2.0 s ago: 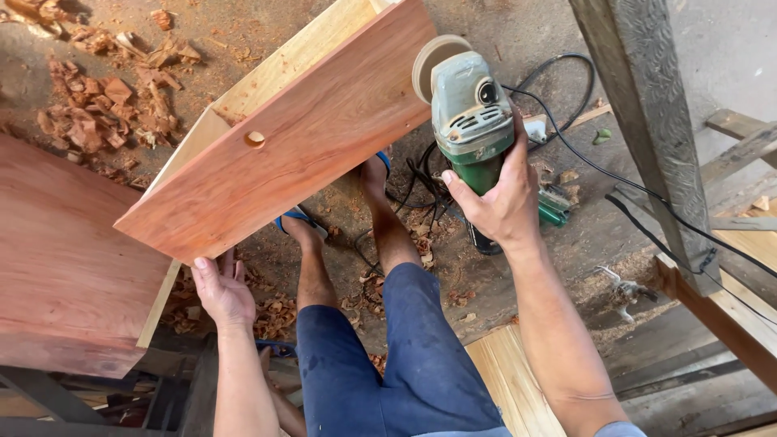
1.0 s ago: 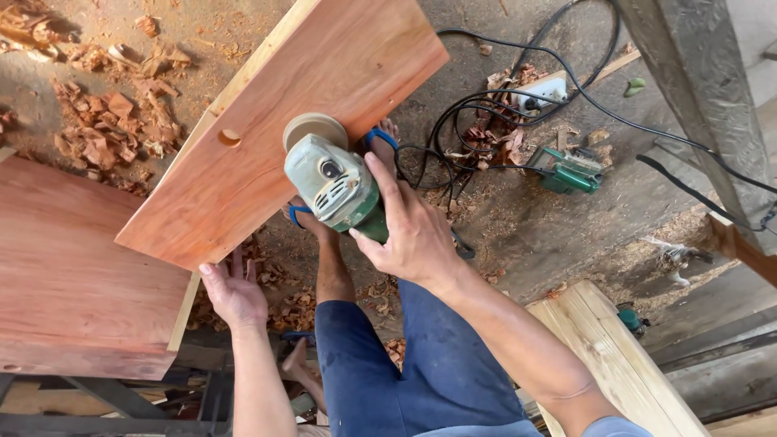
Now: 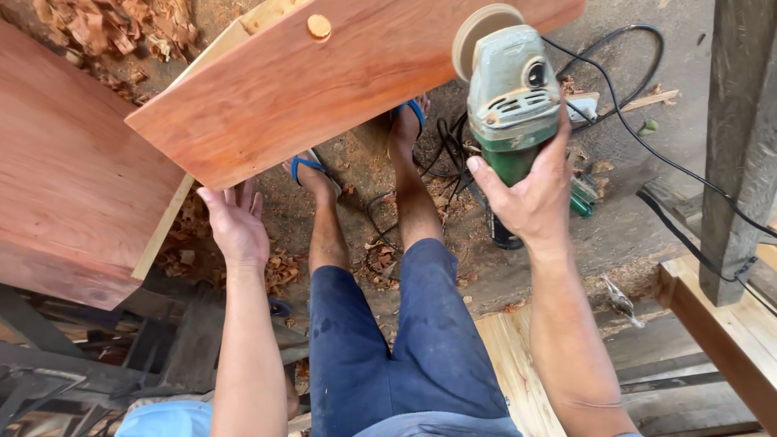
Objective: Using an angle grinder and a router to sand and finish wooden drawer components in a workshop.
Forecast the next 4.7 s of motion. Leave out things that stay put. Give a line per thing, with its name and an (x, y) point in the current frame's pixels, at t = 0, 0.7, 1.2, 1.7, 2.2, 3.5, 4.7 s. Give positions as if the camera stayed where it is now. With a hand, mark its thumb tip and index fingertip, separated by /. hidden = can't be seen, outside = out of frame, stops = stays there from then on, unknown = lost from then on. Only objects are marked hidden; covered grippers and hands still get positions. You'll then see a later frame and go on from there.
green angle grinder: (512, 127) (400, 176) (360, 177) (484, 102) (594, 216) (577, 310) (513, 360)
left hand: (203, 191)/(212, 166) (226, 180)/(275, 139) (223, 189)/(274, 153) (208, 205)/(249, 165) (497, 333)/(488, 262) (491, 373)/(510, 306) (509, 353)/(562, 331)
right hand: (474, 163)/(556, 97) (389, 213)/(432, 134) (364, 214)/(393, 139) (463, 142)/(524, 61) (609, 234)/(571, 192) (563, 351)/(564, 287) (478, 385)/(499, 360)

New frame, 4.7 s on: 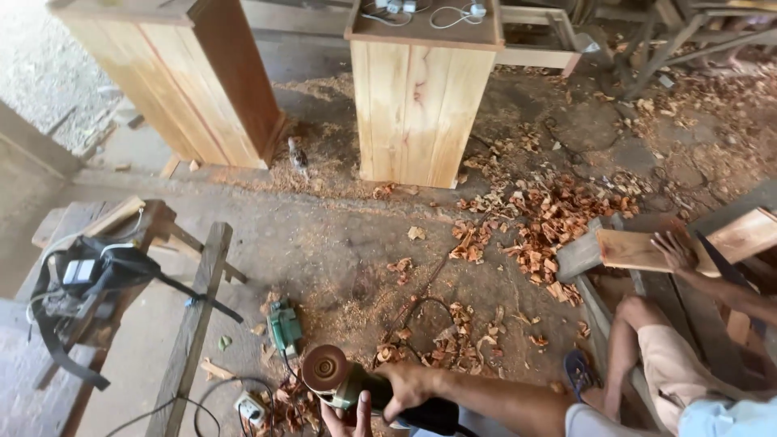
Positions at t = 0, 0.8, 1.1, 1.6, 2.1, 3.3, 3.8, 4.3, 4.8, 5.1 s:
green angle grinder: (362, 391) (373, 374) (380, 379) (373, 401) (387, 367) (381, 371) (381, 374) (380, 365) (344, 377) (349, 369)
left hand: (363, 392)/(321, 383) (378, 382)/(345, 357) (381, 380)/(345, 358) (379, 361)/(336, 346) (383, 365)/(335, 359) (367, 375)/(332, 372) (367, 377)/(334, 374) (362, 369)/(330, 366) (373, 370)/(324, 381) (377, 364)/(328, 375)
right hand: (390, 420)/(372, 393) (393, 423)/(386, 381) (397, 431)/(386, 378) (425, 362)/(415, 323) (395, 336)/(382, 293) (376, 357)/(353, 349) (376, 360)/(354, 347) (362, 351)/(337, 327) (363, 377)/(330, 326) (374, 348)/(353, 309)

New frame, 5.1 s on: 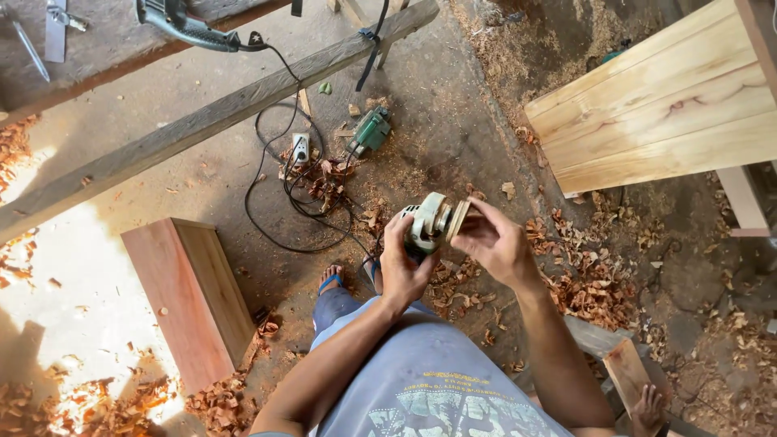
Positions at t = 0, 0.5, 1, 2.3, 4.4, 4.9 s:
green angle grinder: (422, 231) (427, 231) (422, 225) (381, 230) (337, 18) (337, 18)
left hand: (438, 251)/(409, 216) (450, 253)/(424, 214) (433, 251)/(406, 214) (412, 240)/(374, 206) (317, 269)/(311, 266) (362, 275)/(354, 277)
right hand: (460, 242)/(469, 201) (491, 189)/(478, 181) (453, 222)/(468, 188) (415, 214)/(423, 177) (421, 203)/(432, 184) unknown

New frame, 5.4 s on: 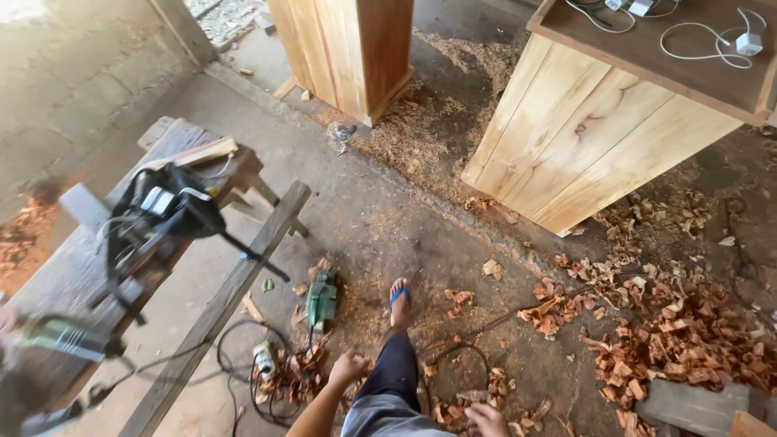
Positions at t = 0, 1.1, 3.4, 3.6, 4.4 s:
teal router with round base and power cord: hidden (554, 26) hidden (493, 68) (497, 37)
left hand: (368, 358)/(363, 359) (382, 190)/(376, 193) (488, 69)/(483, 69) (490, 71)/(487, 70) (480, 105)/(472, 108)
right hand: (464, 399)/(467, 398) (483, 150)/(484, 158) unknown

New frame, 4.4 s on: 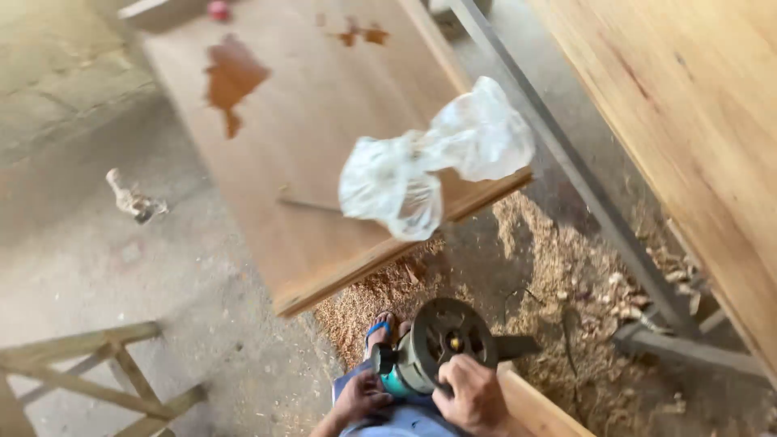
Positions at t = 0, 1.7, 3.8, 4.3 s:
teal router with round base and power cord: (435, 352) hidden outside outside
right hand: (439, 382)/(449, 372) outside outside outside

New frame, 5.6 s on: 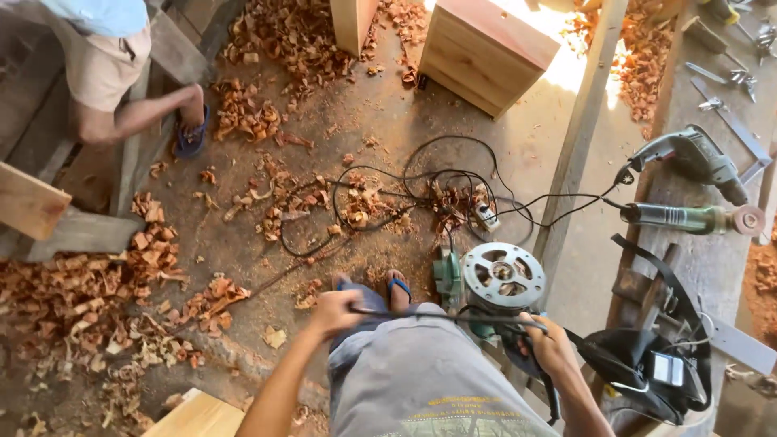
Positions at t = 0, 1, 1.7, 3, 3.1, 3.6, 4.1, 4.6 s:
teal router with round base and power cord: (503, 291) (454, 212) (484, 136) (503, 128) (521, 116) stops
left hand: (370, 314)/(362, 307) outside outside (421, 62)/(424, 64) (430, 93)/(433, 93) (421, 28)/(426, 43) (455, 66)/(454, 76) (432, 163)/(432, 165)
right hand: (522, 315)/(515, 329) (446, 238)/(451, 253) (456, 164)/(454, 171) (466, 141)/(473, 153) (472, 109)/(483, 124) (439, 187)/(441, 182) (454, 174)/(455, 176) (538, 205)/(534, 200)

